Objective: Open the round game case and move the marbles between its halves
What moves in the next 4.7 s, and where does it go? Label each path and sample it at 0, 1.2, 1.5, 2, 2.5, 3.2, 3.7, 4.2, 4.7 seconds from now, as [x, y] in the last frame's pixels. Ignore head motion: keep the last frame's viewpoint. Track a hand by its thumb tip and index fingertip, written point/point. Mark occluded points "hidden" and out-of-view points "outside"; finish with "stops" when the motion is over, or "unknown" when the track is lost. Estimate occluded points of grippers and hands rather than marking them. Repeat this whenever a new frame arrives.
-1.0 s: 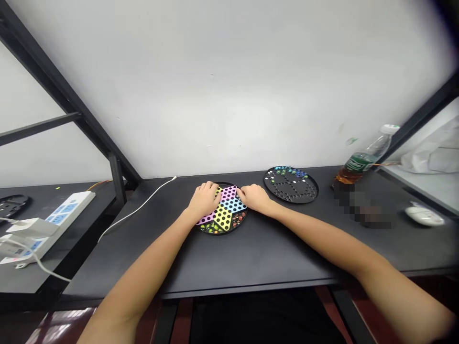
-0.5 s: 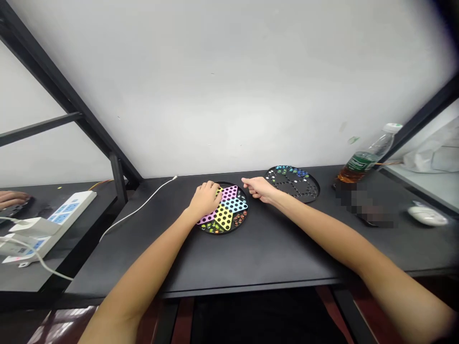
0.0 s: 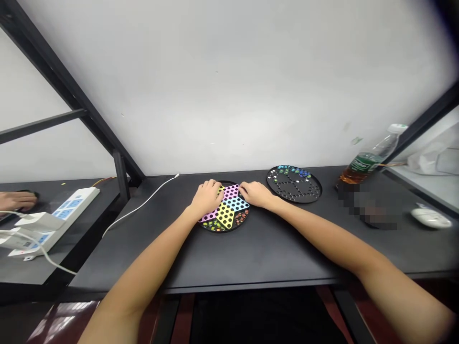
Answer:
right hand: [240, 188]/[241, 190] [236, 199]/[243, 206] [237, 198]/[243, 205] [270, 167]/[276, 173] [269, 172]/[276, 170] [276, 163]/[277, 167] [280, 181]/[284, 181] [277, 169]/[280, 169] [281, 159]/[281, 161]

